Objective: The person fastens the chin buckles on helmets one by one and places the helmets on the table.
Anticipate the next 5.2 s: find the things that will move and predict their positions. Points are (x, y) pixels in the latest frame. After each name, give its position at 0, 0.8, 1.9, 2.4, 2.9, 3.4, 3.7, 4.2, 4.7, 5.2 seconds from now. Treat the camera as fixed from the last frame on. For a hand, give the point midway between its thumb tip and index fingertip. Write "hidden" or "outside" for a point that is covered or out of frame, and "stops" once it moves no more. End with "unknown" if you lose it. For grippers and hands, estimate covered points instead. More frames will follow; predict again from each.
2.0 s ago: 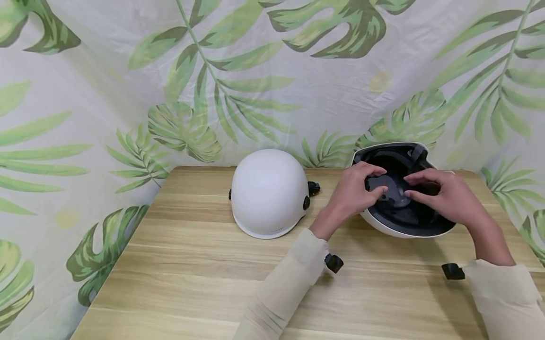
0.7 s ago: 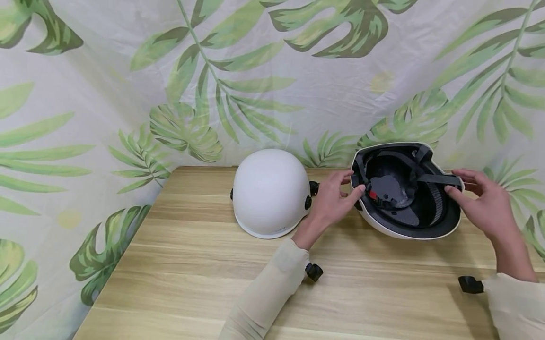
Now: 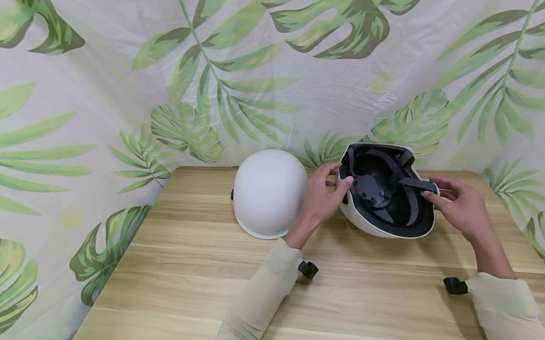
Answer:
white helmet: (387, 190) (383, 190) (372, 190) stops
right hand: (413, 186) (416, 185) (399, 198) (398, 199) (393, 204) (393, 205) (393, 205) (390, 208) (393, 185) (378, 170)

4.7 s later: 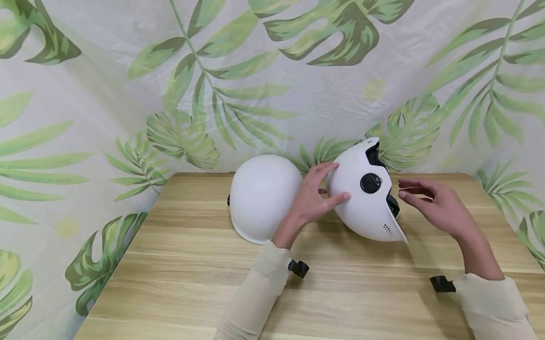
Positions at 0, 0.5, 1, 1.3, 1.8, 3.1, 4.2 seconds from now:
white helmet: (364, 192) (364, 191) (364, 189) (364, 188) (365, 187) (370, 188) (380, 191)
left hand: (333, 179) (334, 179) (332, 179) (330, 177) (323, 172) (322, 172) (330, 177)
right hand: (387, 188) (372, 174) (368, 172) (368, 170) (379, 162) (399, 163) (402, 172)

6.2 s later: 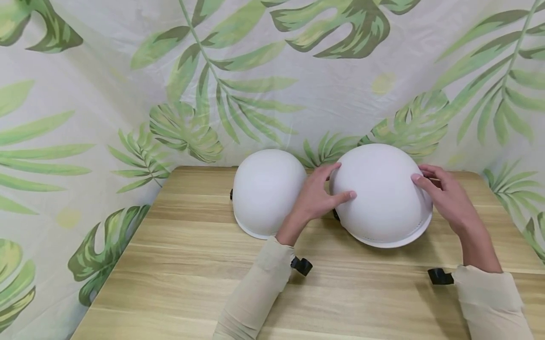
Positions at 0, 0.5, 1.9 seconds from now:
right hand: (404, 171) (401, 172) (395, 180)

